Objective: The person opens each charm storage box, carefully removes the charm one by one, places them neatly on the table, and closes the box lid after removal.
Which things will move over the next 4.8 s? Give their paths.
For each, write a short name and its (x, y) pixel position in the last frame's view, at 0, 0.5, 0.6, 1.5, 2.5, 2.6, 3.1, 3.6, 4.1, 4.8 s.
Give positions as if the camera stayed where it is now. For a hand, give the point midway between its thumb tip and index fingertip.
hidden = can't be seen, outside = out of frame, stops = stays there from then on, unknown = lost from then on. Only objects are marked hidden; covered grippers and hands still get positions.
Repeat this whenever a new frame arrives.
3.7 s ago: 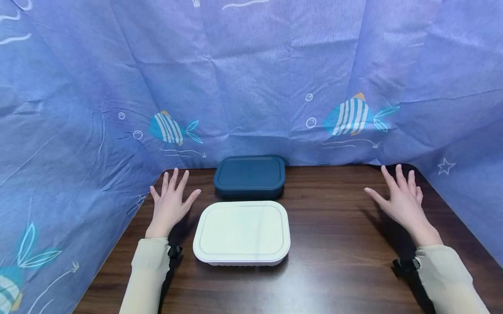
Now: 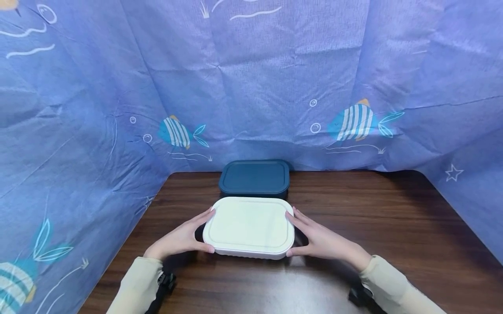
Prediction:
white box lid: (249, 224) (250, 224) (249, 224) (247, 213) (242, 189) (241, 188) (231, 185) (226, 183) (217, 158) (187, 154)
white storage box: (249, 256) (250, 255) (251, 256) (243, 226) stops

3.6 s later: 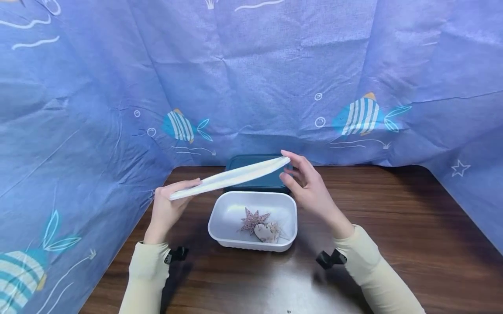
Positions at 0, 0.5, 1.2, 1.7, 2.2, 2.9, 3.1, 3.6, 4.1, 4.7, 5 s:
white box lid: (230, 178) (218, 155) (185, 148) (176, 166) (177, 175) (183, 189) (183, 196) (186, 200) (189, 201) stops
left hand: (199, 187) (191, 180) (163, 169) (148, 169) (151, 176) (157, 186) (159, 191) (162, 200) (167, 208) stops
right hand: (281, 164) (247, 166) (218, 172) (205, 188) (194, 205) (187, 222) (185, 227) (188, 228) (191, 229) unknown

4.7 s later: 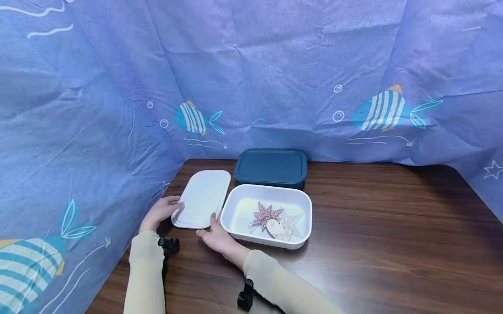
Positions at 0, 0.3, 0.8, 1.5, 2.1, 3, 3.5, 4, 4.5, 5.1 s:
left hand: (178, 202) (178, 203) (177, 202) (177, 202) (180, 189) (213, 161) (231, 161) (242, 169) (240, 172) (238, 172)

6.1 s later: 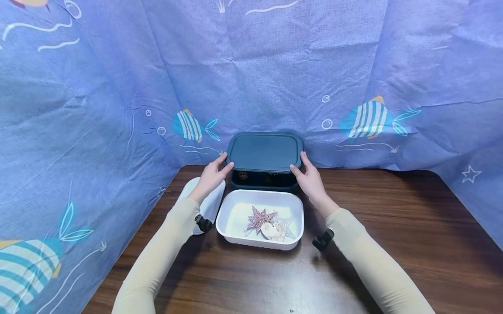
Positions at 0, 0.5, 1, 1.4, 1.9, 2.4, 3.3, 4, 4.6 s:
dark teal box lid: (265, 152) (267, 136) (278, 132) (284, 133) (288, 138) (293, 139) (313, 119) (326, 153) (340, 173)
left hand: (229, 157) (228, 143) (233, 134) (243, 132) (250, 128) (253, 112) (284, 104) (304, 126) (314, 158)
right hand: (298, 157) (300, 148) (309, 146) (317, 147) (322, 151) (324, 156) (334, 156) (353, 157) (368, 166)

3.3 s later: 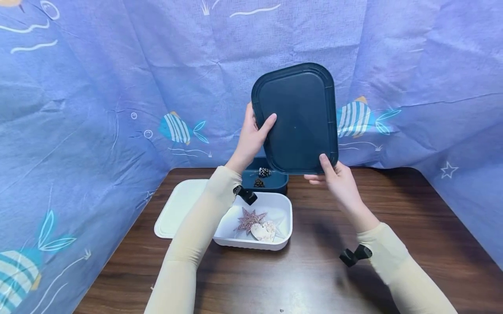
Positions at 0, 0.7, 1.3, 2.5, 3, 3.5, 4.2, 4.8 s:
dark teal box lid: (297, 120) (311, 152) (326, 172) (332, 202) (323, 204) (321, 207) stops
left hand: (269, 105) (290, 127) (301, 158) (314, 214) (305, 216) (305, 217) (307, 217) (309, 217)
right hand: (319, 156) (337, 157) (353, 165) (358, 193) (349, 199) stops

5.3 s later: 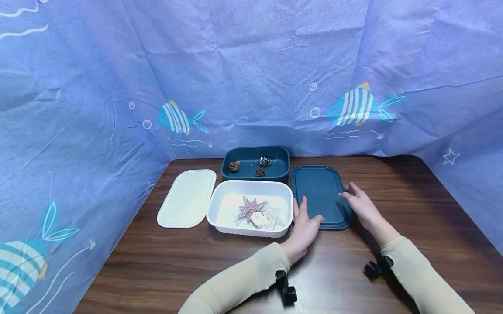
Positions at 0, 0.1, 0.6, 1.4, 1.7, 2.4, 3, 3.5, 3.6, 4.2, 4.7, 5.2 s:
left hand: (315, 207) (318, 204) (270, 156) (201, 173) (210, 178) (219, 188) (220, 187) (221, 185) (221, 185) (230, 183) unknown
right hand: (348, 187) (349, 185) (352, 167) (304, 178) (292, 189) stops

